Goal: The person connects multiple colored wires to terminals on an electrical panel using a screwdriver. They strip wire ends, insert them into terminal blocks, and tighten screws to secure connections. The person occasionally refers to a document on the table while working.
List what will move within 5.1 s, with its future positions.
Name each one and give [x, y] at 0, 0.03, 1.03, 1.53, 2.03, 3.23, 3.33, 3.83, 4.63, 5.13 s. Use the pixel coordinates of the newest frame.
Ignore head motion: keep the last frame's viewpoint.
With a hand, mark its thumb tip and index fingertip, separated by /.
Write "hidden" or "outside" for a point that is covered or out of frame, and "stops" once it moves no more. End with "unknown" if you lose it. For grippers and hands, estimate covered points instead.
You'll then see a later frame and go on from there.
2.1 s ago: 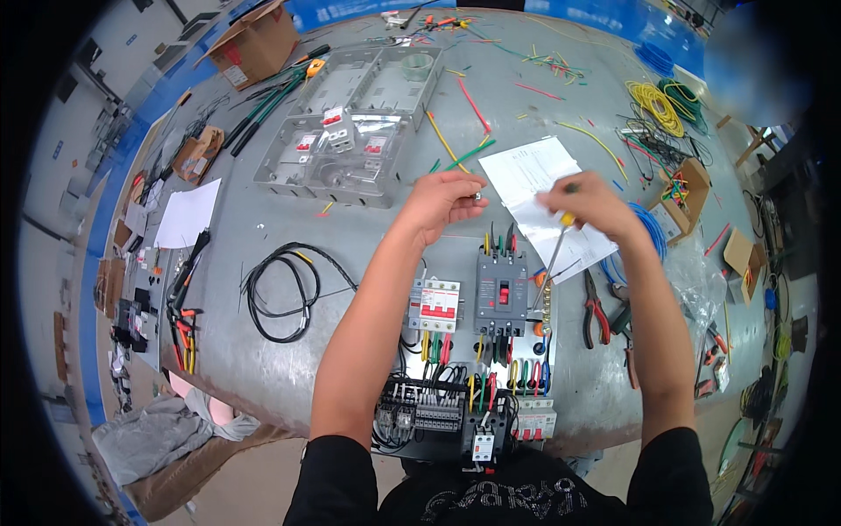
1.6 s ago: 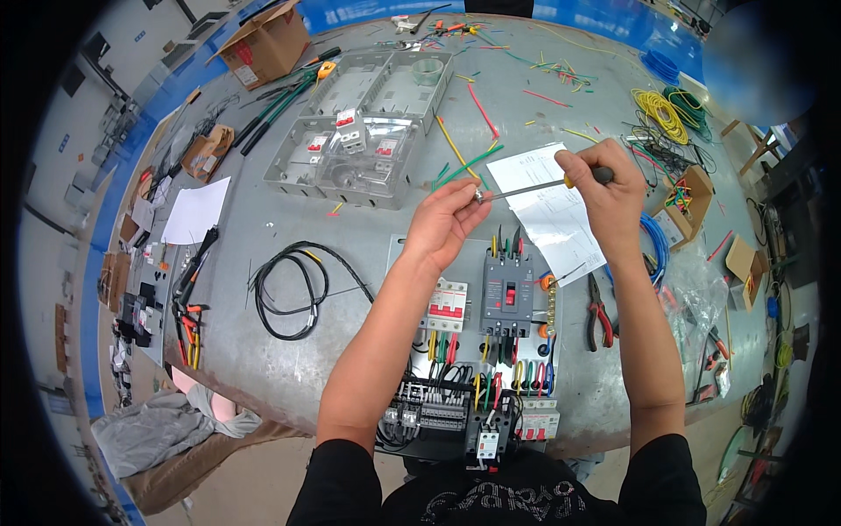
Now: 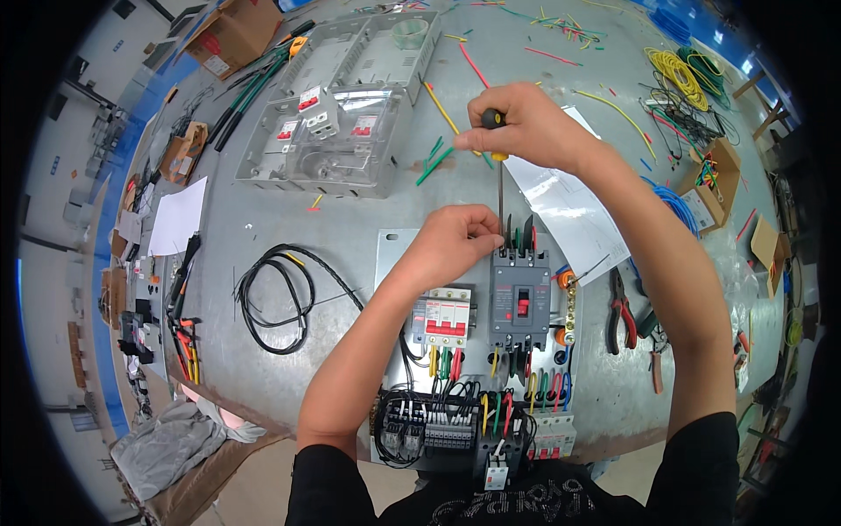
black and yellow screwdriver: [499, 160] [500, 162] [513, 268] [529, 251] [507, 239] [527, 244] [529, 245] [523, 216] [479, 234] [533, 221]
left hand: [497, 241]/[491, 240] [496, 242]/[492, 241] [506, 235]/[501, 249] [505, 233]/[497, 244] [500, 231]/[497, 237] [507, 247]/[513, 243] [508, 247]/[515, 242] [509, 244]/[515, 240] [513, 257]/[519, 239] [521, 251]/[518, 242]
right hand: [461, 144]/[495, 138] [462, 146]/[495, 139] [514, 268]/[517, 243] [552, 255]/[541, 238] [527, 253]/[525, 220] [492, 225]/[539, 201] [492, 211]/[537, 200] [591, 276]/[597, 228] [478, 329]/[497, 279] [550, 271]/[531, 185]

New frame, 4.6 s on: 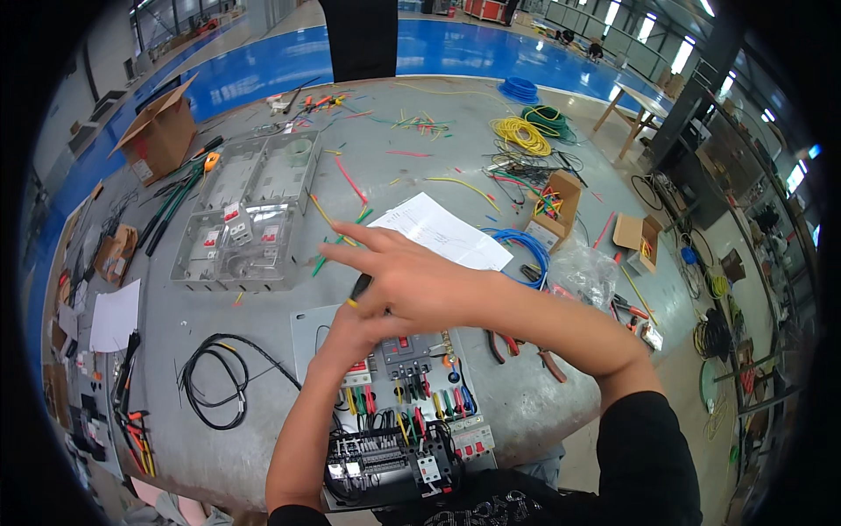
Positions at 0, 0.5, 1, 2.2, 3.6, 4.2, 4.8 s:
black and yellow screwdriver: [357, 293] [392, 277] [402, 285] [402, 292] [400, 326] [409, 307] [398, 312]
left hand: [389, 310]/[392, 298] [394, 303]/[392, 300] [396, 302]/[392, 300] [364, 316]/[369, 297] [390, 336]/[396, 310] [400, 327]/[403, 310] [399, 325]/[402, 312]
right hand: [365, 344]/[371, 313] [401, 297]/[379, 249] [424, 304]/[410, 280] [385, 283]/[372, 279] [421, 356]/[413, 327] [427, 316]/[428, 288] [400, 291]/[387, 269]

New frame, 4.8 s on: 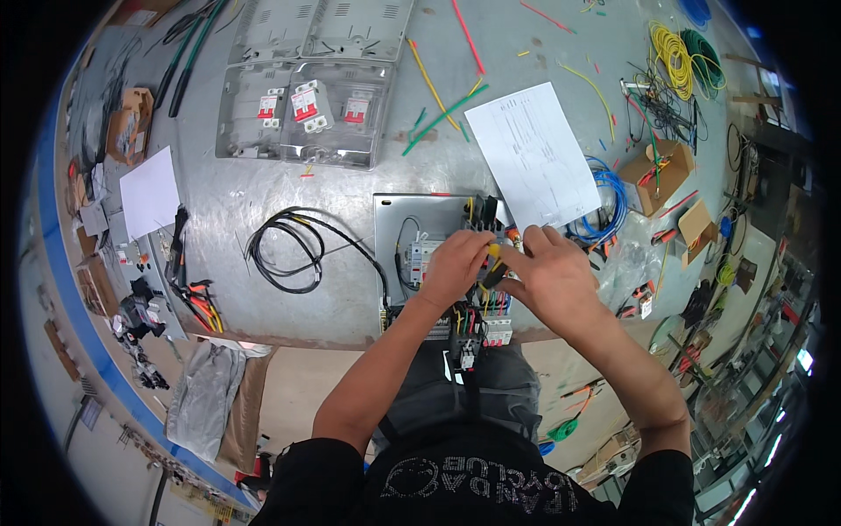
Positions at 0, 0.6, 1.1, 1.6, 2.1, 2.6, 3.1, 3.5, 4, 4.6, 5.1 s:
black and yellow screwdriver: [494, 264] [502, 247] [495, 254] [499, 239] [512, 249] [514, 248] [513, 237] [504, 246] [493, 264] [580, 213] [571, 227]
left hand: [485, 249]/[491, 237] [483, 241]/[488, 229] [486, 239]/[489, 227] [486, 238]/[490, 223] [489, 236]/[491, 222] [490, 236]/[492, 224] [494, 235]/[492, 219] [482, 234]/[479, 199] [482, 241]/[477, 203] [454, 203]/[449, 196] [451, 204]/[447, 207]
right hand: [507, 276]/[504, 249] [508, 269]/[516, 255] [496, 270]/[509, 249] [503, 284]/[495, 228] [492, 260]/[509, 220] [506, 233]/[526, 194] [538, 264]/[527, 257] [518, 265]/[514, 262] [493, 265]/[481, 258] [562, 239]/[570, 223] [482, 208]/[485, 206]

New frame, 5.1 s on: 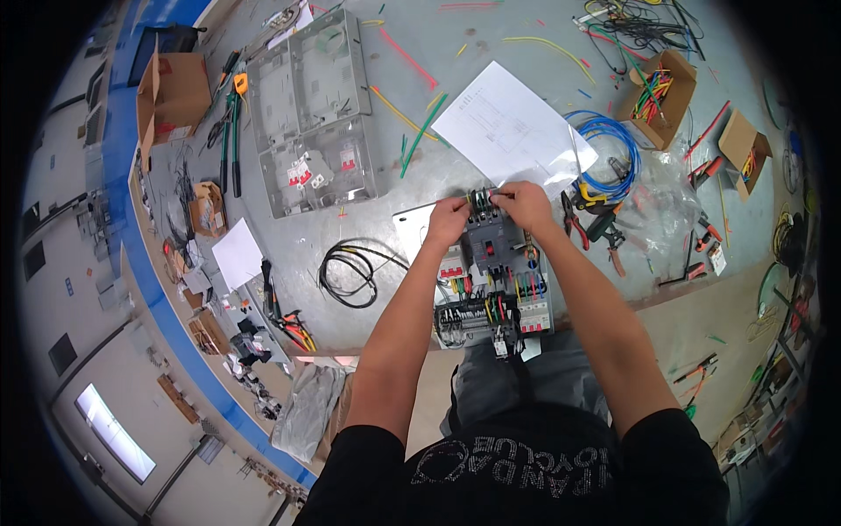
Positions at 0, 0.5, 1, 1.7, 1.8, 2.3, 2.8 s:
wired electrical panel: [477, 270] [477, 270] [477, 270] [476, 273] [477, 275] [444, 318] [408, 336]
white wiring diagram sheet: [511, 133] [511, 133] [511, 133] [511, 133] [511, 133] [504, 156] [423, 242]
left hand: [470, 205]/[470, 208] [473, 203]/[471, 206] [415, 309]/[420, 309] [386, 328]/[378, 327] [370, 313]/[361, 316] [360, 267]/[350, 274] [360, 289]/[363, 285]
right hand: [492, 200]/[499, 198] [493, 199]/[499, 198] [543, 245]/[544, 239] [521, 212]/[522, 213] [525, 211]/[525, 213] [504, 237]/[510, 232] [450, 238]/[460, 230]

